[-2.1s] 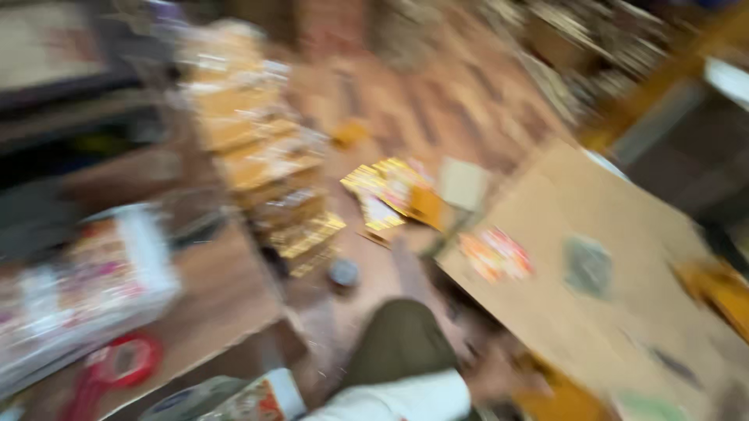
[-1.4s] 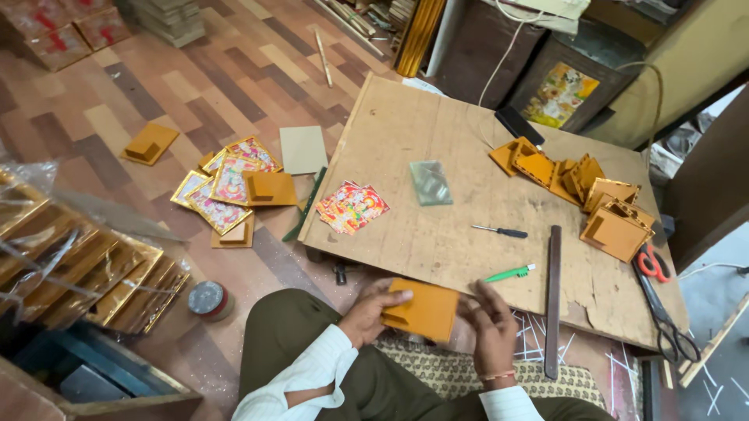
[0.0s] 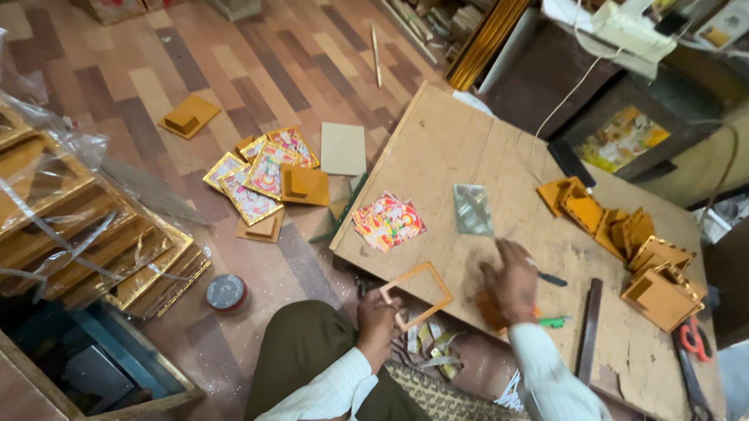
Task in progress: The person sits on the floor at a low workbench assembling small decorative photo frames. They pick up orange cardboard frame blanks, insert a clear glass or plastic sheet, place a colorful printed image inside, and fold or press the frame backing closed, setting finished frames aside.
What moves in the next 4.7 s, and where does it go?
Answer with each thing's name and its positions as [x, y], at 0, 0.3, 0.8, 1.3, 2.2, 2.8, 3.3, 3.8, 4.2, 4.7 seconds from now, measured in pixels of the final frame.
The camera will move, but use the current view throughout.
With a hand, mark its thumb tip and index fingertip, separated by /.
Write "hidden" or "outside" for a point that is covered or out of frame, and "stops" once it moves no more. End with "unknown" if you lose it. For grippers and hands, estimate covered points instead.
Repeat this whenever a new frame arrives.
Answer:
orange rectangular frame border: [415, 296] [427, 301] [440, 304] [442, 307] [441, 314] [437, 314] [434, 311] [438, 321] [435, 322] [439, 327]
clear plastic sheet: [473, 209] [473, 209] [442, 306] [442, 308] [440, 315] [436, 315] [435, 313] [438, 320] [435, 321] [439, 327]
left hand: [396, 303]/[391, 289] [402, 299]/[401, 294] [409, 297]/[411, 292] [411, 298]/[413, 294] [421, 304]/[419, 292] [417, 307]/[417, 299] [420, 308]/[420, 299] [419, 311]/[421, 302] [426, 314]/[427, 308] [430, 316]/[429, 314]
right hand: [480, 261]/[497, 237] [486, 242]/[479, 230] [482, 322]/[482, 314] [483, 322]/[483, 315] [470, 324]/[464, 319] [477, 334]/[467, 324] [485, 329]/[479, 319] [472, 332]/[465, 325] [472, 340]/[465, 330] [483, 336]/[475, 320]

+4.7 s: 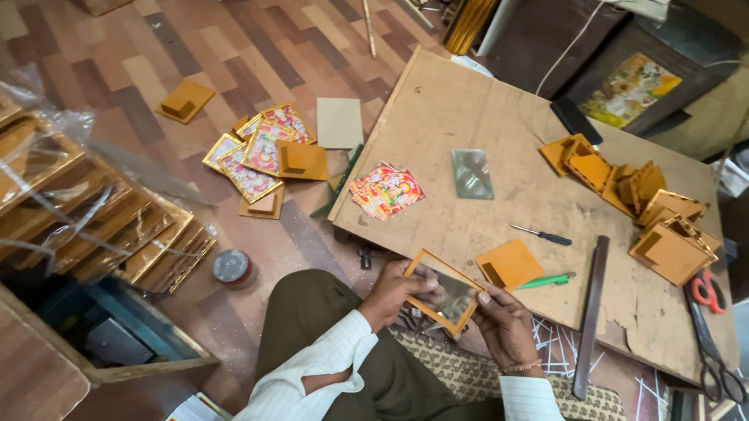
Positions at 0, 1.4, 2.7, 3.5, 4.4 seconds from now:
orange rectangular frame border: [442, 291] [431, 250] stops
clear plastic sheet: [442, 291] [431, 250] [433, 248] [426, 246] hidden
long dark metal ruler: [591, 317] [591, 317] [453, 287] [452, 296] [440, 293]
left hand: [432, 280]/[432, 278] [409, 253]/[410, 249] [424, 252]/[416, 216] [404, 239]/[401, 228] [432, 248]/[442, 212]
right hand: [486, 297]/[479, 283] [546, 290]/[575, 284] [425, 337]/[448, 318] [460, 286]/[469, 271] [452, 261]/[457, 246]

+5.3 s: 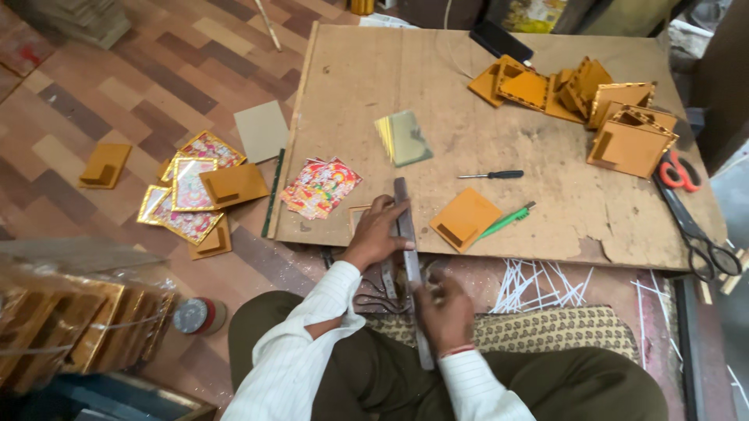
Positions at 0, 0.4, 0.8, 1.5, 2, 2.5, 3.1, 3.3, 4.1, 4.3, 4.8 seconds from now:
orange rectangular frame border: [379, 228] [378, 227] [378, 228] [380, 227] [381, 226] [382, 226] [382, 226] [383, 225] [386, 223] [389, 224] [399, 227]
long dark metal ruler: [413, 274] [415, 273] [414, 274] [414, 273] [414, 272] [412, 272] [412, 273] [414, 274] [435, 233] [442, 253] [442, 253]
green utility knife: [504, 221] [498, 235] [578, 204] [444, 255] [431, 223] [432, 204] [439, 247] [453, 252] [432, 226] [465, 226] [466, 244]
left hand: [410, 250]/[406, 200] [409, 251]/[404, 199] [410, 251]/[404, 199] [411, 249]/[407, 200] [415, 249]/[409, 199] [415, 251]/[410, 199] [415, 249]/[409, 199] [416, 248]/[409, 197] [379, 235]/[353, 209] [376, 228]/[374, 219] [376, 225]/[380, 220]
right hand: [419, 287]/[434, 272] [527, 233]/[511, 222] [566, 223]/[569, 217] [435, 256]/[434, 237] [422, 224]/[420, 210] [421, 208]/[421, 200] [429, 249]/[428, 241] [438, 255]/[438, 247] [424, 236]/[427, 233] [437, 236]/[436, 234] [442, 243]/[440, 242]

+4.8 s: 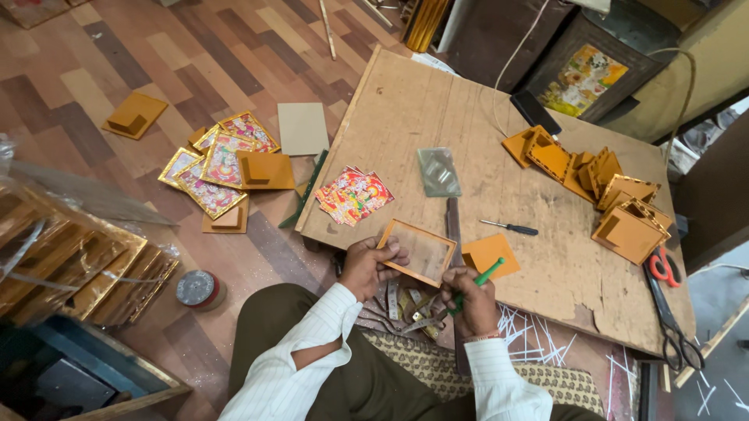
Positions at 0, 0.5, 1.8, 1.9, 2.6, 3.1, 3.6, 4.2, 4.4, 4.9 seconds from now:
orange rectangular frame border: [415, 253] [411, 251] [392, 268] [395, 268] [393, 268] [394, 269] [397, 269] [401, 249] [380, 258] [417, 266]
clear plastic sheet: [417, 253] [417, 252] [449, 273] [452, 273] [457, 262] [452, 267] [455, 274] [460, 282] [454, 270] [419, 266]
green utility knife: [477, 284] [488, 296] [491, 297] [491, 295] [516, 284] [502, 284] [558, 274] [511, 305] [525, 308] [484, 310]
left hand: [394, 245]/[397, 241] [399, 242]/[397, 233] [410, 259]/[412, 243] [412, 260]/[413, 244] [405, 251]/[407, 236] [410, 258]/[411, 244] [407, 253]/[407, 239] [404, 247]/[406, 224] [369, 234]/[360, 216] [385, 254]/[390, 250]
right hand: [453, 278]/[451, 276] [466, 279]/[471, 269] [468, 288]/[461, 286] [468, 286]/[461, 286] [488, 274]/[482, 273] [473, 275]/[469, 276] [527, 268]/[531, 277] [495, 288]/[486, 282] [503, 292]/[503, 275] [457, 293]/[460, 281]

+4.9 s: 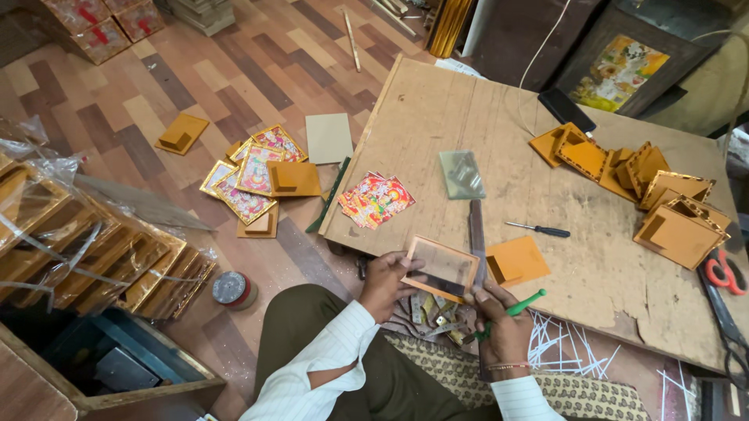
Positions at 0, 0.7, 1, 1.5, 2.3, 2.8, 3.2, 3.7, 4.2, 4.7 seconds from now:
orange rectangular frame border: [440, 269] [449, 269] [448, 271] [417, 256] [410, 272] [439, 264] [427, 260] [430, 263] [446, 263] [439, 271]
clear plastic sheet: [442, 269] [452, 268] [450, 270] [417, 256] [435, 260] [446, 262] [415, 256] hidden hidden hidden
green utility knife: [509, 313] [516, 306] [509, 303] [585, 257] [571, 278] stops
colorful printed picture with white back: [379, 198] [379, 198] [379, 198] [379, 198] [379, 198] [372, 208] [452, 265] [430, 261] [447, 262] [439, 270]
left hand: [407, 257]/[413, 253] [423, 272]/[426, 258] [423, 273]/[425, 259] [401, 260]/[398, 260] [406, 262]/[398, 263] [404, 264]/[403, 260] [391, 257]/[392, 259] [407, 265]/[399, 262] [416, 263]/[411, 260] [413, 263]/[413, 260]
right hand: [482, 297]/[485, 285] [481, 292]/[490, 284] [474, 290]/[471, 293] [567, 245]/[575, 254] [379, 241]/[393, 213] [383, 241]/[383, 238] [462, 248]/[456, 235] [430, 242]/[434, 231] [473, 283]/[470, 284] [466, 286]/[465, 290]

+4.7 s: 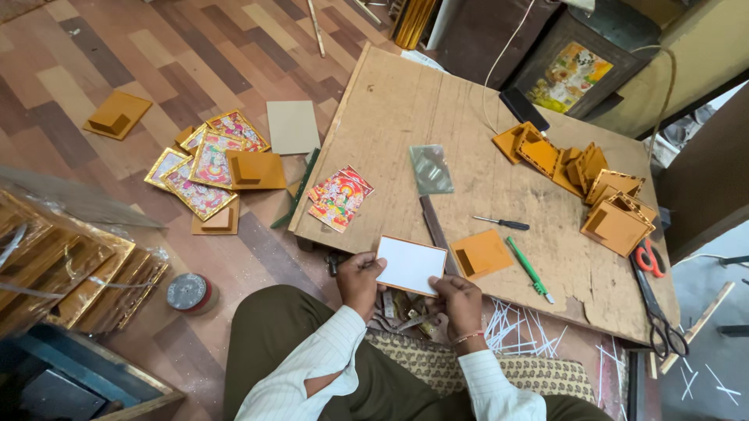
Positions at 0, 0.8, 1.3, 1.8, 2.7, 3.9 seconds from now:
orange frame backing with stand: [481, 254] [483, 252] [403, 255] [397, 254] [392, 301] [374, 322]
orange rectangular frame border: [410, 265] [395, 258] [398, 255] [399, 255] [391, 297] [373, 318]
colorful printed picture with white back: [411, 264] [395, 257] [374, 257] hidden hidden hidden
left hand: [385, 258]/[384, 255] [374, 255]/[370, 253] [362, 253]/[370, 256] [373, 262]/[378, 261] [376, 284]/[364, 256] [385, 281]/[373, 286]
right hand: [436, 280]/[435, 283] [471, 263]/[485, 247] [391, 272]/[405, 254] [381, 273]/[396, 255] [428, 296]/[417, 297] [406, 302]/[405, 293]

